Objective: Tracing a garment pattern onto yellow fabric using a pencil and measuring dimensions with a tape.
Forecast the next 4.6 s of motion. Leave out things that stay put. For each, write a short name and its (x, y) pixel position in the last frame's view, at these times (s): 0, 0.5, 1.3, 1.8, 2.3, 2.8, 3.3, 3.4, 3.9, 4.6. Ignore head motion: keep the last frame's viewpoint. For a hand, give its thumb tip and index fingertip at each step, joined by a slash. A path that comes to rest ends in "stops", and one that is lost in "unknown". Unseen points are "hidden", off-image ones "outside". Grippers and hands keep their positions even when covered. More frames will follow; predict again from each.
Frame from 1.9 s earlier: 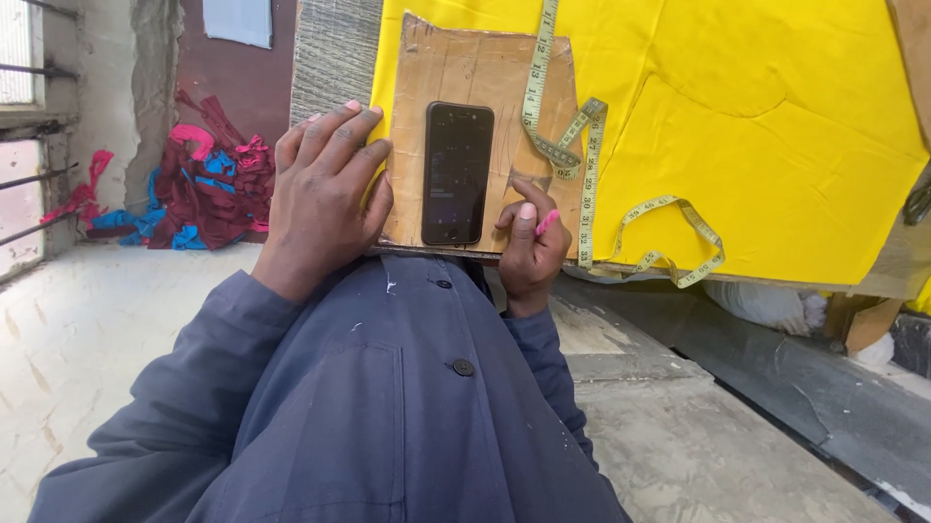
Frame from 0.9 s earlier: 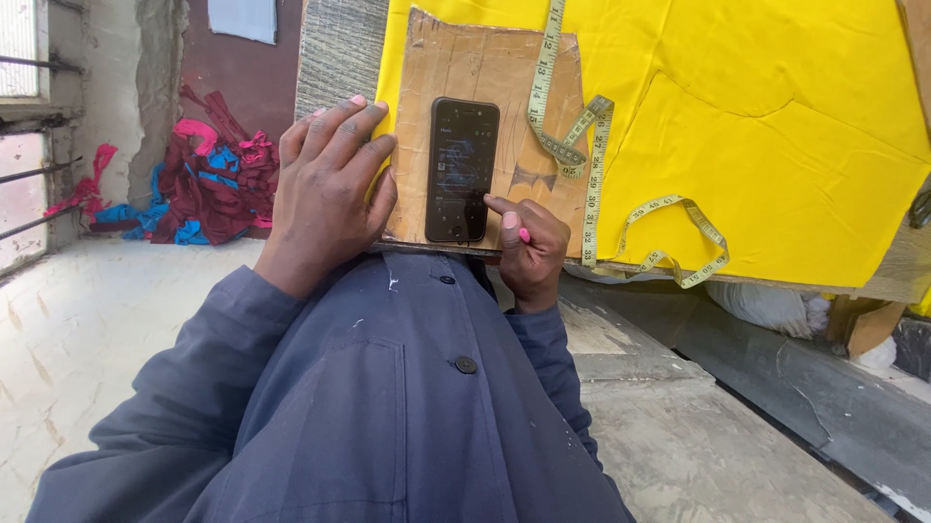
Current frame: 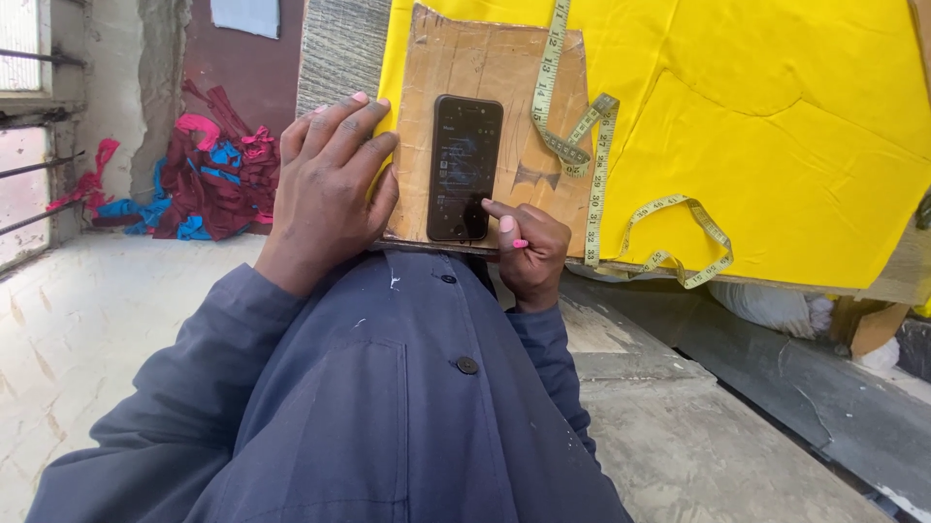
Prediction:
pink pencil: (519, 244) (520, 242) (517, 239) (511, 243) (512, 244) (512, 243) (510, 242) (509, 242) (526, 233) (523, 201)
left hand: (393, 163)/(395, 144) (392, 161)/(394, 144) (390, 162)/(393, 144) (389, 163)/(393, 145) (389, 164)/(393, 145) (389, 162)/(392, 145) (388, 163)/(392, 144) (388, 163)/(392, 145) (388, 163)/(392, 148) (450, 220)/(442, 159)
right hand: (507, 219)/(487, 207) (508, 217)/(489, 204) (505, 216)/(487, 202) (498, 220)/(480, 205) (500, 218)/(483, 204) (500, 217)/(483, 203) (498, 217)/(481, 202) (498, 217)/(480, 202) (511, 213)/(501, 186) (518, 199)/(509, 166)

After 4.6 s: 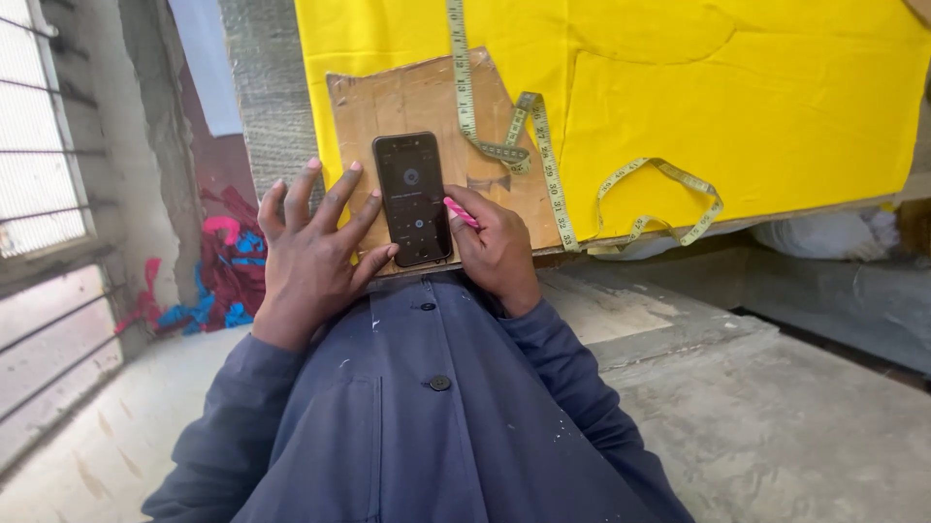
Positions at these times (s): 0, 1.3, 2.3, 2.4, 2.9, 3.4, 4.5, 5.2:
black smartphone: (413, 199) (472, 182) (648, 330) (647, 328) (646, 330) (580, 368) hidden hidden
pink pencil: (463, 214) (777, 177) (810, 141) (807, 143) (818, 142) (838, 142) (842, 158) (831, 135)
left hand: (400, 249)/(379, 199) (546, 192)/(466, 143) (700, 271)/(672, 260) (704, 261)/(669, 257) (715, 278)/(677, 266) (650, 315)/(624, 302) (583, 305)/(560, 283) (562, 359)/(536, 331)
right hand: (457, 213)/(441, 187) (763, 173)/(723, 170) (790, 146)/(761, 147) (789, 148)/(760, 149) (800, 145)/(770, 146) (803, 152)/(783, 143) (809, 161)/(782, 161) (797, 139)/(784, 126)

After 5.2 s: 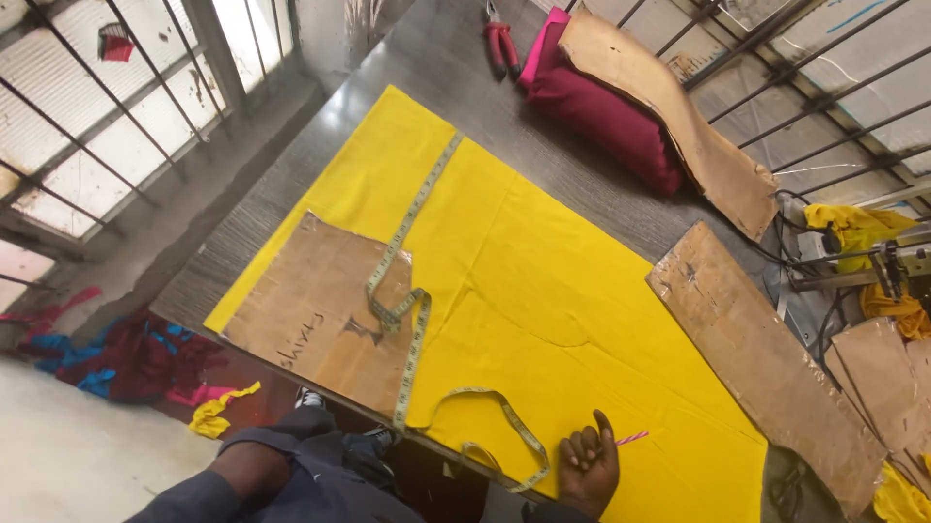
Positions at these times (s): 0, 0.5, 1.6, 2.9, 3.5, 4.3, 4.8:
pink pencil: (627, 440) (633, 448) (557, 417) hidden (867, 499) outside (854, 507)
pale green measuring tape: (419, 327) (419, 327) (419, 327) hidden outside stops
long brown cardboard pattern: (764, 363) (764, 363) (764, 363) (764, 363) (764, 363) (802, 327) (746, 336)
left hand: (316, 521)/(319, 485) (301, 426)/(295, 425) (502, 477)/(483, 457) outside (521, 480)/(517, 467) (660, 463)/(644, 437) (673, 367)/(683, 365)
right hand: (604, 432)/(597, 416) (614, 434)/(610, 418) (538, 433)/(547, 405) unknown

